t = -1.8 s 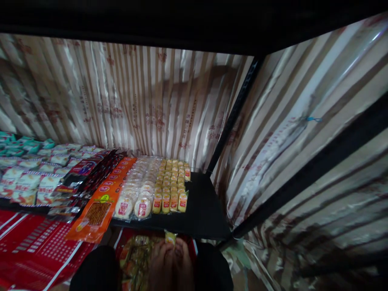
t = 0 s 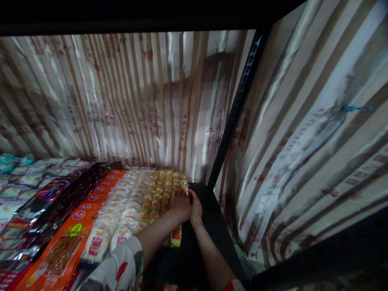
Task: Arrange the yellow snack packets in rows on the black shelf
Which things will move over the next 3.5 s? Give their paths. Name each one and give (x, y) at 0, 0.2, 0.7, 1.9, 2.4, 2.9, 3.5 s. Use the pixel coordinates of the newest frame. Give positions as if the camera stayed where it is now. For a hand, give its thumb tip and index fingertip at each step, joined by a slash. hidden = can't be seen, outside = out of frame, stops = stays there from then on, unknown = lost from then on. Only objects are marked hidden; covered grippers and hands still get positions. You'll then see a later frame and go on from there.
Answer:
left hand: (189, 203)/(190, 200) (190, 204)/(190, 201) (159, 273)/(173, 267) outside outside outside outside
right hand: (188, 198)/(187, 190) (189, 198)/(189, 190) (190, 238)/(191, 227) unknown

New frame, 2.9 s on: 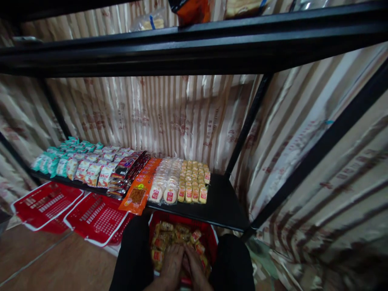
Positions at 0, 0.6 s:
left hand: (182, 265)/(186, 250) (207, 242)/(210, 227)

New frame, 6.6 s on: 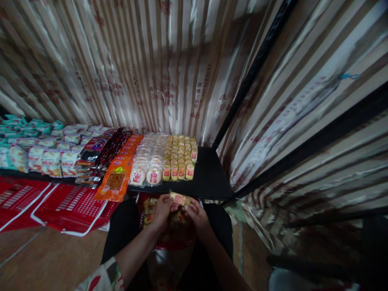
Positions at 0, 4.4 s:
yellow snack packet: (179, 199) (196, 159)
left hand: (174, 198)/(172, 197) (156, 210)/(160, 209)
right hand: (185, 206)/(186, 198) (163, 206)/(161, 204)

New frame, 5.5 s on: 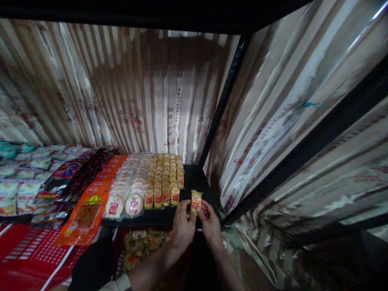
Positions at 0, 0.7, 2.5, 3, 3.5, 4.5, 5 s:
yellow snack packet: (196, 202) (182, 185) (181, 186) (181, 186) (181, 186) (181, 186) hidden
yellow snack packet: hidden hidden hidden hidden (161, 249) (188, 194) (182, 193)
left hand: (192, 212)/(191, 201) (191, 201)/(185, 191) unknown
right hand: (197, 208)/(199, 202) (184, 188)/(184, 185) (154, 234)/(153, 229) (146, 252)/(146, 249) unknown

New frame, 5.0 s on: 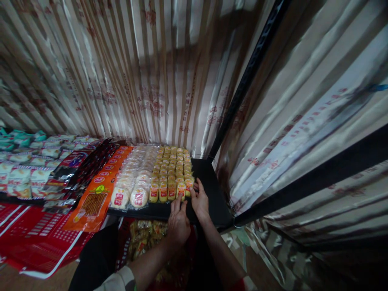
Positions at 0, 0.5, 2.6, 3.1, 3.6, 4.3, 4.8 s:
yellow snack packet: hidden hidden hidden (152, 238) (165, 239) (161, 245) (158, 254)
left hand: (182, 219)/(187, 201) (183, 219)/(187, 203) (143, 247)/(144, 242) (155, 236)/(152, 229) (165, 236)/(163, 231) (153, 244)/(154, 232) (156, 256)/(155, 244)
right hand: (192, 187)/(196, 178) (190, 188)/(191, 180) (148, 243)/(148, 236) (157, 241)/(157, 232) (171, 241)/(166, 239) (171, 244)/(176, 227) (169, 247)/(172, 234)

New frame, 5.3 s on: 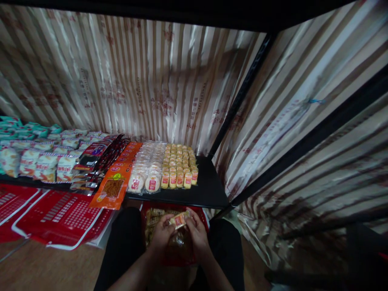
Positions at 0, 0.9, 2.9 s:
yellow snack packet: (179, 220) (207, 189) (194, 181)
left hand: (179, 224)/(174, 217) (197, 201)/(199, 193) (168, 222)/(173, 222)
right hand: (186, 216)/(185, 209) (208, 190)/(211, 183) (198, 196)/(198, 191)

